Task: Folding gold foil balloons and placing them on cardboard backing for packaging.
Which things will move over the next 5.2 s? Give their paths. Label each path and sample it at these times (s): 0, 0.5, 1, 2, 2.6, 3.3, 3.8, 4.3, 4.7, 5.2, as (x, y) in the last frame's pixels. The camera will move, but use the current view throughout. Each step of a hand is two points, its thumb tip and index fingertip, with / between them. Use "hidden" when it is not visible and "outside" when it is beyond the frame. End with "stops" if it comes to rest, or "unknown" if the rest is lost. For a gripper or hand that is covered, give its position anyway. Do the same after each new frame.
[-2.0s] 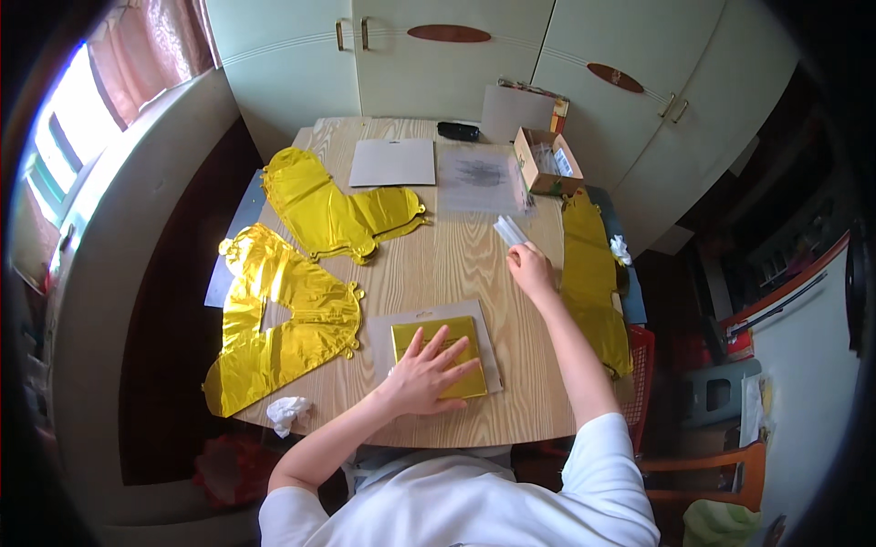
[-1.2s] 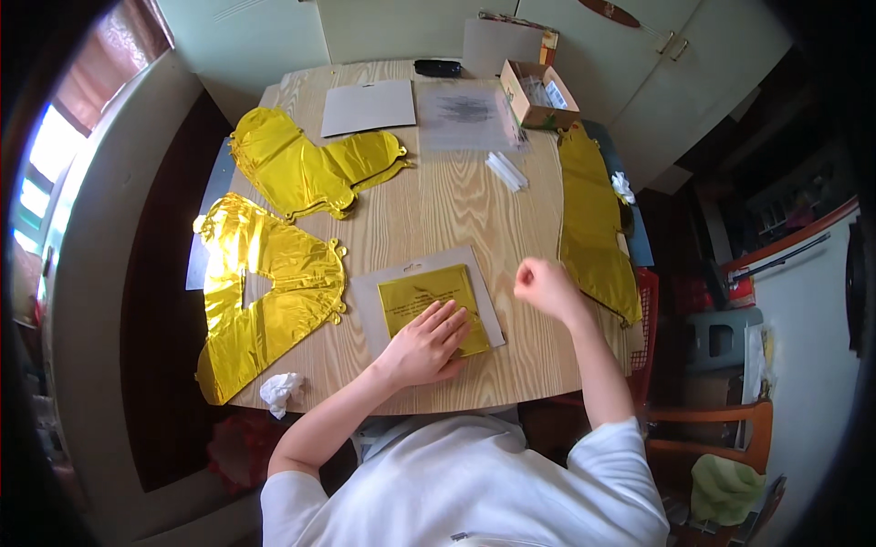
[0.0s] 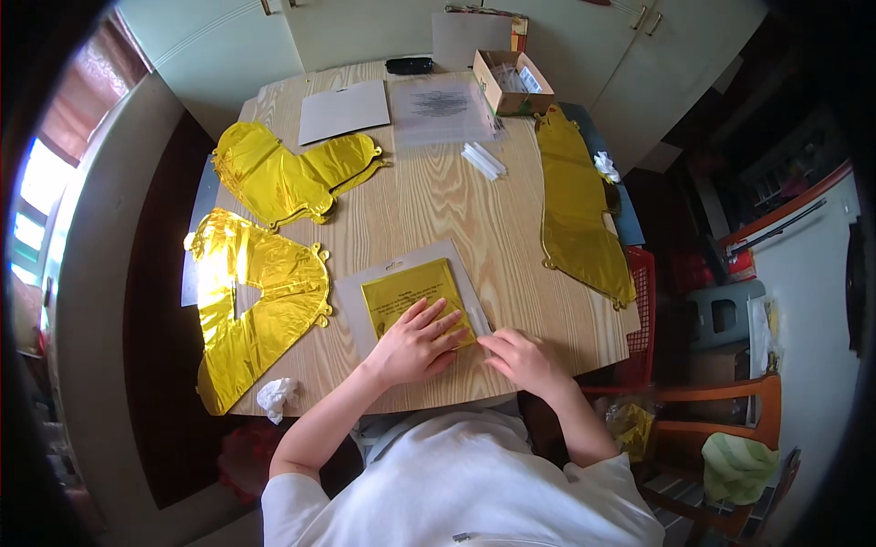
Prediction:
clear packet with folded gold balloons and cardboard backing: (413, 304) (414, 302) (411, 301) (415, 310) (417, 314) (418, 312) (426, 323) (430, 334) stops
thin white plastic straw: (482, 328) (474, 306) hidden hidden hidden hidden hidden hidden hidden hidden
left hand: (451, 356)/(465, 330) (451, 355)/(462, 323) (448, 358)/(459, 324) (399, 396)/(398, 367) (368, 404)/(379, 377) (370, 404)/(381, 381) (387, 413)/(380, 397) (391, 412)/(395, 392) (385, 405)/(388, 396) (381, 392)/(382, 392)
right hand: (487, 363)/(484, 340) (482, 340)/(479, 327) (483, 337)/(478, 327) (485, 356)/(470, 341) (412, 400)/(404, 389) (389, 398)/(390, 394) (598, 321)/(592, 328) (496, 405)/(490, 362) (502, 404)/(497, 369) (499, 373)/(508, 374)

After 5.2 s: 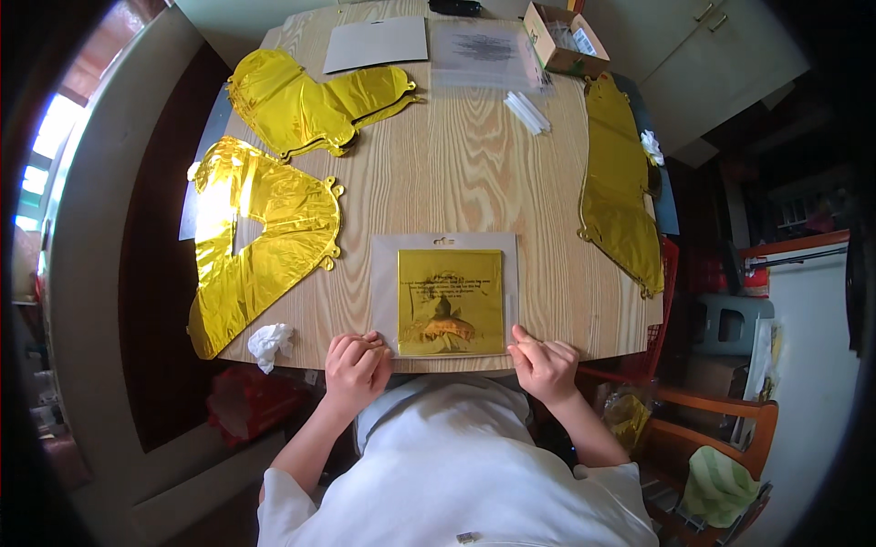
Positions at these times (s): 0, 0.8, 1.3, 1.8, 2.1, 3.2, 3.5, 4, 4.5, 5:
clear packet with folded gold balloons and cardboard backing: (448, 298) (447, 295) (446, 294) (446, 293) (446, 293) (450, 307) (480, 301) (663, 325) hidden hidden
left hand: (383, 349)/(384, 350) (405, 354)/(406, 328) (430, 375)/(418, 328) (391, 342)/(371, 301) (388, 302)/(389, 280) (395, 302)/(399, 295) (399, 284)/(411, 277) (570, 413)/(612, 409) (451, 368)/(470, 363) (452, 361)/(472, 355)
right hand: (513, 344)/(523, 347) (514, 335)/(516, 332) (506, 358)/(493, 336) (517, 359)/(507, 330) (521, 354)/(512, 327) (509, 303)/(502, 292) (571, 296)/(564, 279) (667, 366)/(677, 349) (636, 340)/(638, 344) (651, 340)/(645, 346)

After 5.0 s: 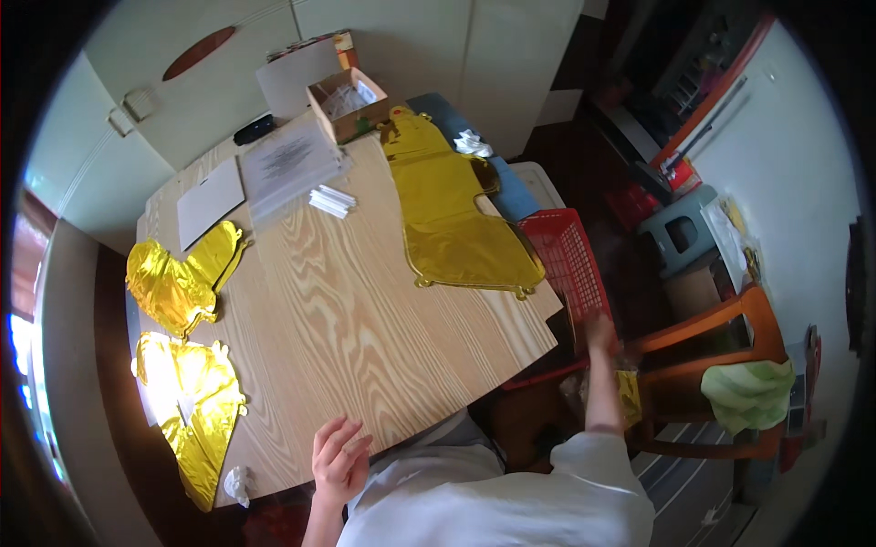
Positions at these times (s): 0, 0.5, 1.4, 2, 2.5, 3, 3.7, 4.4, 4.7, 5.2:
gold foil letter A balloon: (199, 408) (199, 408) (199, 408) (197, 409) (194, 406) (184, 411) (158, 427) (95, 459) (146, 432) (142, 521)
left hand: (360, 447)/(369, 437) (414, 450)/(415, 440) (306, 467)/(300, 465) (270, 477)/(271, 472) (203, 476)/(191, 472) (220, 407)/(219, 409) (121, 466)/(127, 472) (91, 415)/(95, 418) (123, 396)/(116, 385) (152, 493)/(127, 495)
right hand: (595, 310)/(594, 318) (423, 455)/(422, 458) (262, 415)/(234, 396) (247, 388)/(247, 384) (242, 391)/(241, 378) (229, 388)/(199, 372) (246, 406)/(228, 384) (242, 446)/(203, 394) (234, 482)/(208, 380) (256, 536)/(201, 454)

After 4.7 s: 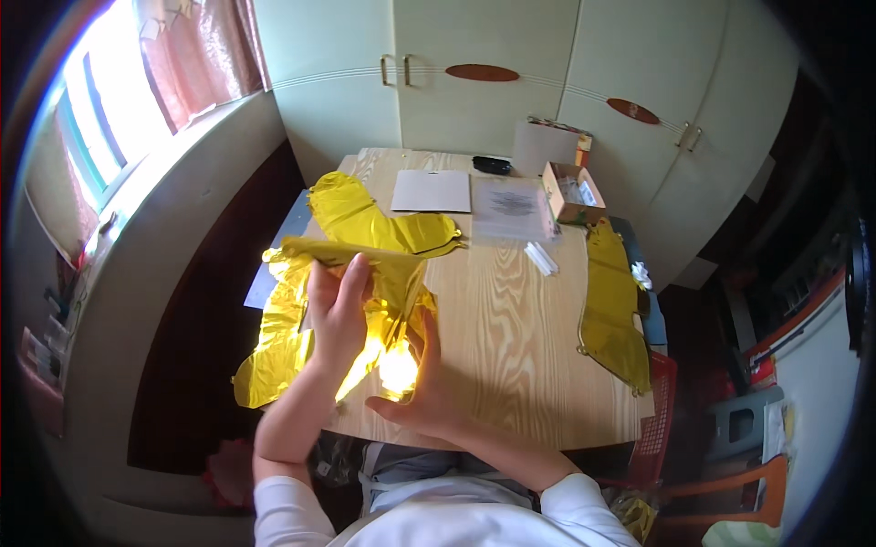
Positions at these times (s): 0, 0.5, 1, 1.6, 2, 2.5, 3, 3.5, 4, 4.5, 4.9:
gold foil letter A balloon: (370, 301) (329, 369) (522, 358) (524, 330) (532, 333) (558, 303) stops
gold foil letter L balloon: (610, 305) (610, 305) (610, 305) (610, 305) (610, 305) (615, 298) (617, 299) (613, 302) (665, 271) (705, 223) (585, 347)
left hand: (354, 259)/(350, 247) (322, 349)/(280, 327) (509, 313)/(498, 281) (436, 383)/(449, 347) (439, 395)/(449, 352) (551, 345)/(560, 322) (593, 321)/(585, 320) (596, 320)/(593, 307) (606, 336)/(608, 295) (608, 315)/(602, 285) (568, 309)/(560, 291)
right hand: (364, 401)/(426, 311) (379, 453)/(399, 356) (527, 368)/(524, 368) (550, 367)/(563, 343) (589, 344)/(600, 321) (597, 333)/(597, 329) (605, 330)/(604, 332) (628, 319)/(620, 321) (691, 264)/(686, 271) (724, 228)/(721, 231) (556, 403)/(556, 399)

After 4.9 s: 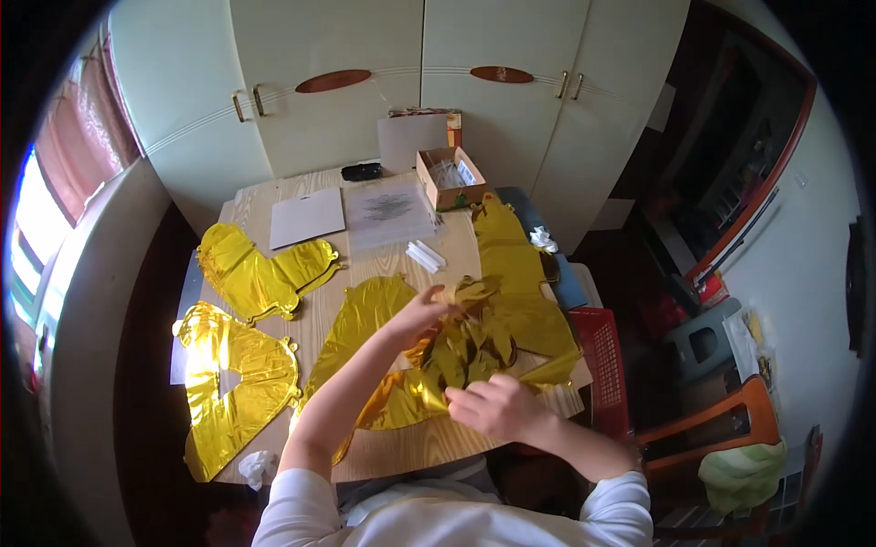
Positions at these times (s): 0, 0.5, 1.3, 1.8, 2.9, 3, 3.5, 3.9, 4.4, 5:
gold foil letter L balloon: (482, 342) (434, 381) (409, 361) (406, 371) (408, 375) (407, 375) (411, 376) (409, 373) stops
left hand: (459, 303)/(451, 284) (415, 341)/(416, 312) (351, 311)/(344, 316) (353, 322)/(339, 320) (397, 370)/(388, 326) (397, 370)/(388, 326) (397, 370)/(388, 325) (397, 369)/(390, 324) (398, 366)/(390, 323) (390, 358)/(377, 317)
right hand: (465, 408)/(463, 405) (424, 449)/(421, 445) (445, 388)/(448, 356) (463, 407)/(467, 378) (484, 449)/(472, 445) (481, 449)/(470, 449) (500, 445)/(474, 417) (503, 423)/(479, 418) (498, 413)/(486, 408) (500, 399)/(485, 394)

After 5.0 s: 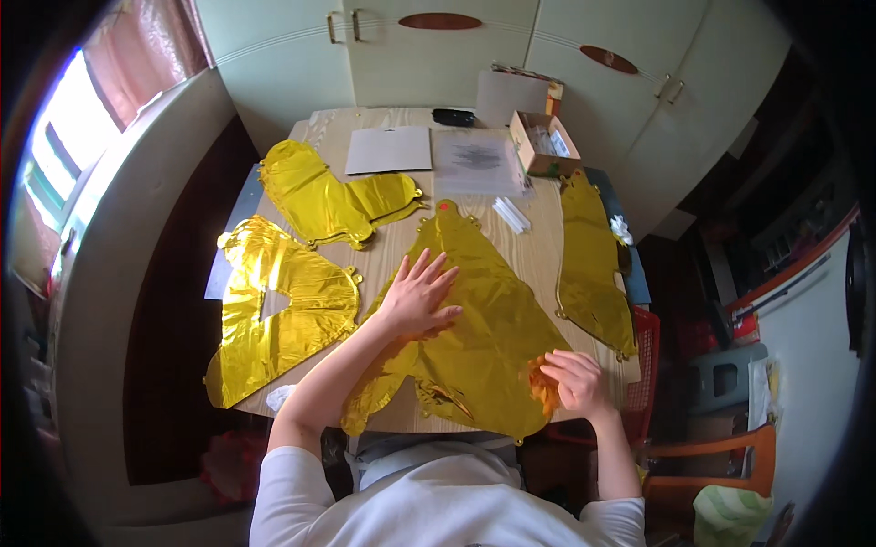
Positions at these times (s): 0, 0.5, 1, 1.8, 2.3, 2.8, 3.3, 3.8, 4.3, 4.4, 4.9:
gold foil letter L balloon: (328, 201) (328, 201) (328, 201) (326, 199) (324, 197) (330, 196) (338, 134) (385, 60) (428, 249) (427, 268) (446, 277)
left hand: (457, 310)/(452, 265) (298, 233)/(299, 218) (301, 239)/(302, 233) (310, 243)/(312, 232) (310, 244)/(313, 234) (324, 244)/(317, 229) (326, 246)/(317, 225) (324, 244)/(318, 226) (350, 206)/(372, 211) (354, 230)/(364, 231) (416, 208)/(422, 185)
right hand: (559, 376)/(547, 368) (338, 240)/(335, 219) (335, 236)/(342, 234) (344, 219)/(345, 218) (332, 227)/(336, 223) (336, 203)/(341, 206) (358, 105)/(366, 109) (406, 42)/(409, 40) (409, 315)/(400, 307) (413, 340)/(400, 333) (474, 386)/(460, 379)

